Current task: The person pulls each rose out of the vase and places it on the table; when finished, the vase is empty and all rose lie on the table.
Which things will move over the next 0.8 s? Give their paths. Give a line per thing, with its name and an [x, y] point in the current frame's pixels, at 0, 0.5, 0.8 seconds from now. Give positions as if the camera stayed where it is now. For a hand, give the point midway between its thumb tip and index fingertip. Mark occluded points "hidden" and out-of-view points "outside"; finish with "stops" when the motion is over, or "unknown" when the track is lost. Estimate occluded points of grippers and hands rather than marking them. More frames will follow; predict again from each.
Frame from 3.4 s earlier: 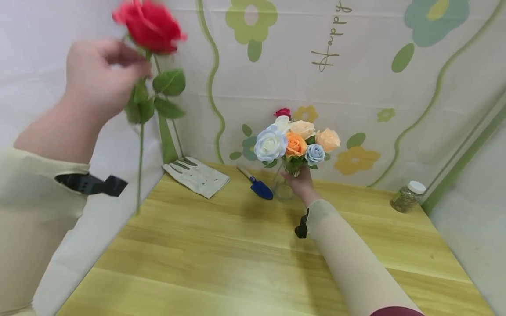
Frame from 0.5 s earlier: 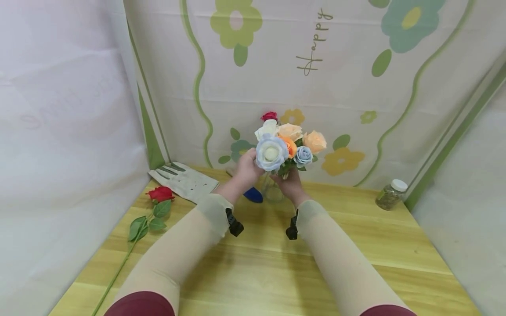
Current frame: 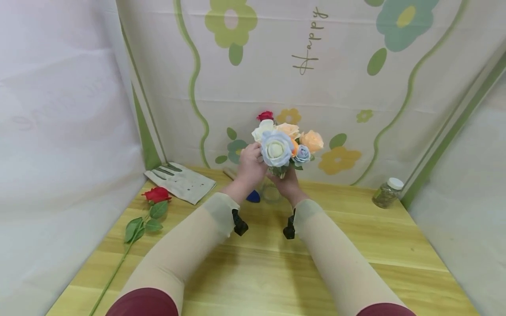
large pale blue and white rose: [277, 149] [265, 127] [263, 110]
left hand: [273, 153] [265, 137] [266, 126]

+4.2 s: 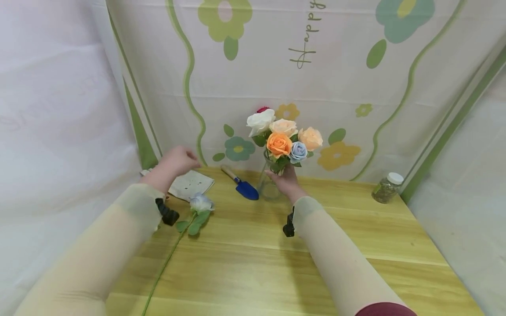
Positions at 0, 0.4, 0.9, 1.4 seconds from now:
orange rose: [278, 145] [278, 145] [279, 145] [282, 131]
left hand: [196, 166] [241, 141] [277, 154] [282, 145]

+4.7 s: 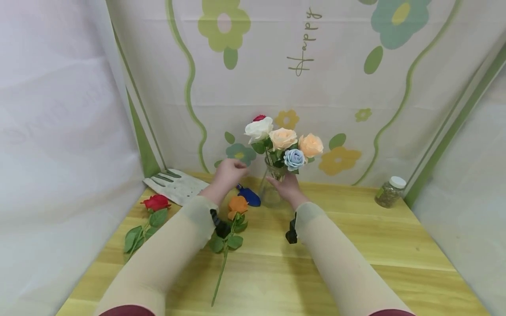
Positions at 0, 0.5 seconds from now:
left hand: [249, 170] [269, 150]

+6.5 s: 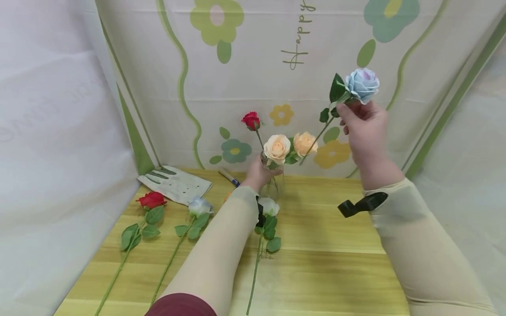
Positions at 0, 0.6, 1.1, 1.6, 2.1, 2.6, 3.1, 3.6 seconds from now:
small blue rose: [361, 85] [331, 154] [310, 197] [308, 202] [301, 205] stops
cream peach rose: [277, 148] [277, 148] [277, 148] [277, 148] [277, 148] [276, 151] [283, 140] [292, 110]
right hand: [341, 104] [329, 174] [313, 213] [314, 212] [283, 172] [275, 157] [275, 142] [282, 121]

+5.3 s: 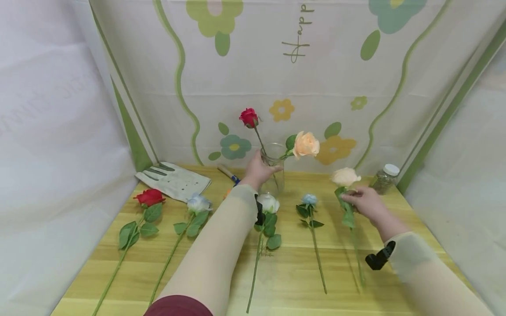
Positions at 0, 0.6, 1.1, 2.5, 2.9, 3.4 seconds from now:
cream peach rose: [345, 177] [340, 196] stops
peach rose: [306, 145] [306, 145] [306, 145] [303, 144] [310, 128] [321, 114]
right hand: [344, 197] [337, 214] unknown

